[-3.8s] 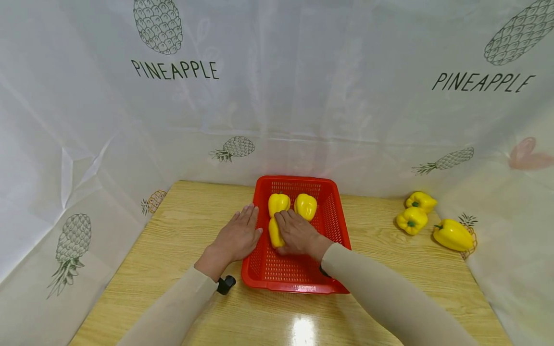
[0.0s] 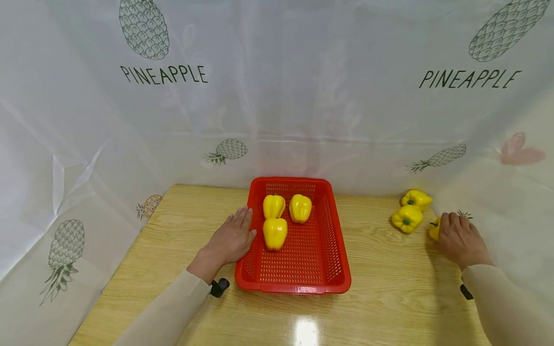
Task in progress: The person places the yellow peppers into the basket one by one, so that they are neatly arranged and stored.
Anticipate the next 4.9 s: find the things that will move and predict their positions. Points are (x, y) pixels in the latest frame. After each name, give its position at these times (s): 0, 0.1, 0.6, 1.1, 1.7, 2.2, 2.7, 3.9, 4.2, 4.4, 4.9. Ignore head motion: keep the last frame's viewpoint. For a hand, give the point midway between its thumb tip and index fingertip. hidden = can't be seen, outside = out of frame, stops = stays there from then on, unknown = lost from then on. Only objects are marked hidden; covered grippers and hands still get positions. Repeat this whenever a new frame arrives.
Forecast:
yellow bell pepper: (447, 231) (446, 231) (443, 234) (421, 245) (415, 250) (414, 250) (411, 241) (317, 209) (305, 224) (305, 229) (303, 234)
right hand: (447, 236) (448, 236) (450, 239) (425, 253) (423, 254) (420, 255) (418, 248) (319, 211) (307, 227) (307, 233) (303, 238)

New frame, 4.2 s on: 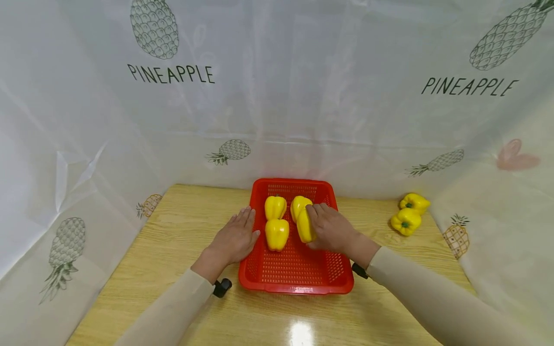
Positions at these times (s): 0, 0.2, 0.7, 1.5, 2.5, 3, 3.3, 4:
right hand: (309, 229) (309, 235) (304, 239) (305, 241) (303, 242) (302, 240) (303, 235) (331, 214)

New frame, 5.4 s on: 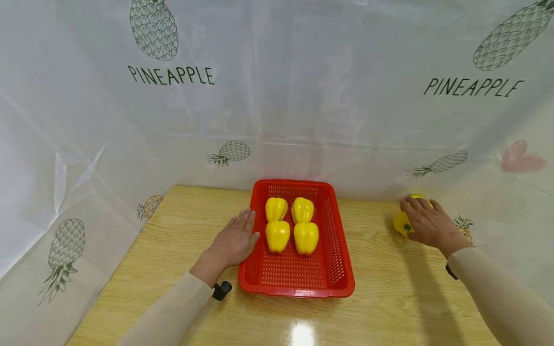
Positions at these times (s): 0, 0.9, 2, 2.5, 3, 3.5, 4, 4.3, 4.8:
yellow bell pepper: (406, 224) (405, 224) (396, 223) (384, 226) (375, 231) (376, 233) (375, 233) (375, 233) (370, 229)
right hand: (409, 222) (410, 223) (401, 227) (387, 227) (381, 233) (381, 235) (378, 235) (379, 235) (375, 231)

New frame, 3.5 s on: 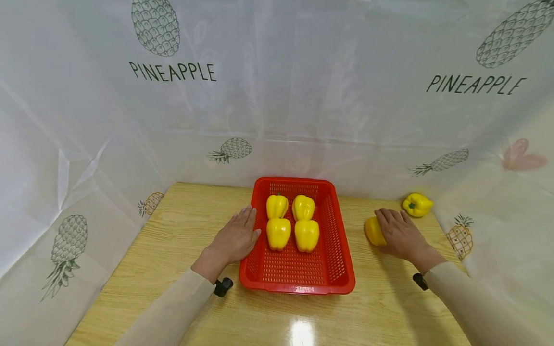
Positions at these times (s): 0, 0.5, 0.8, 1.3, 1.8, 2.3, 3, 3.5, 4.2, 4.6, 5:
yellow bell pepper: (377, 231) (376, 231) (376, 230) (371, 226) (361, 215) (330, 215) (290, 247) (281, 257) (277, 258) (276, 259) (274, 262)
right hand: (381, 232) (379, 233) (379, 232) (376, 228) (365, 218) (332, 218) (290, 251) (280, 262) (273, 262) stops

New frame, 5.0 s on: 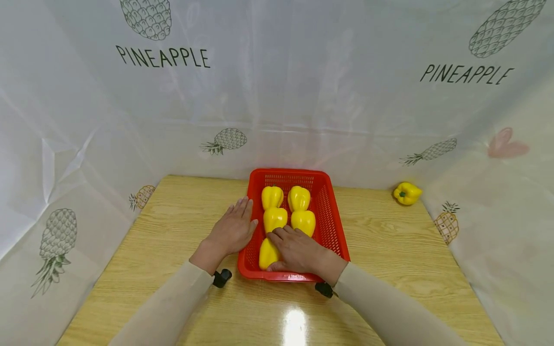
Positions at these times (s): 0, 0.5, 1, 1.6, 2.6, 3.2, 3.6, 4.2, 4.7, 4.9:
right hand: (267, 256) (270, 254) (268, 251) (278, 243) (340, 217) (390, 203) (411, 199) stops

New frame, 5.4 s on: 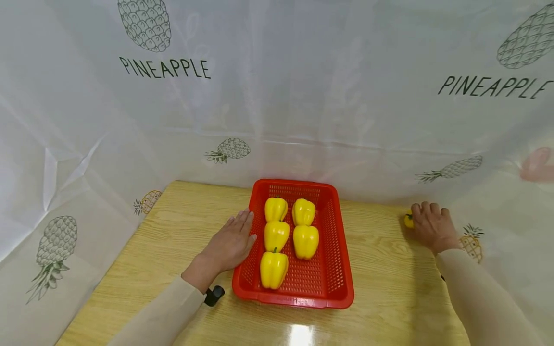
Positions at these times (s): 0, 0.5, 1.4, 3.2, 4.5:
yellow bell pepper: (416, 219) (404, 226) (384, 243) (381, 249) (349, 239)
right hand: (421, 221) (407, 228) (386, 246) (382, 252) (347, 240)

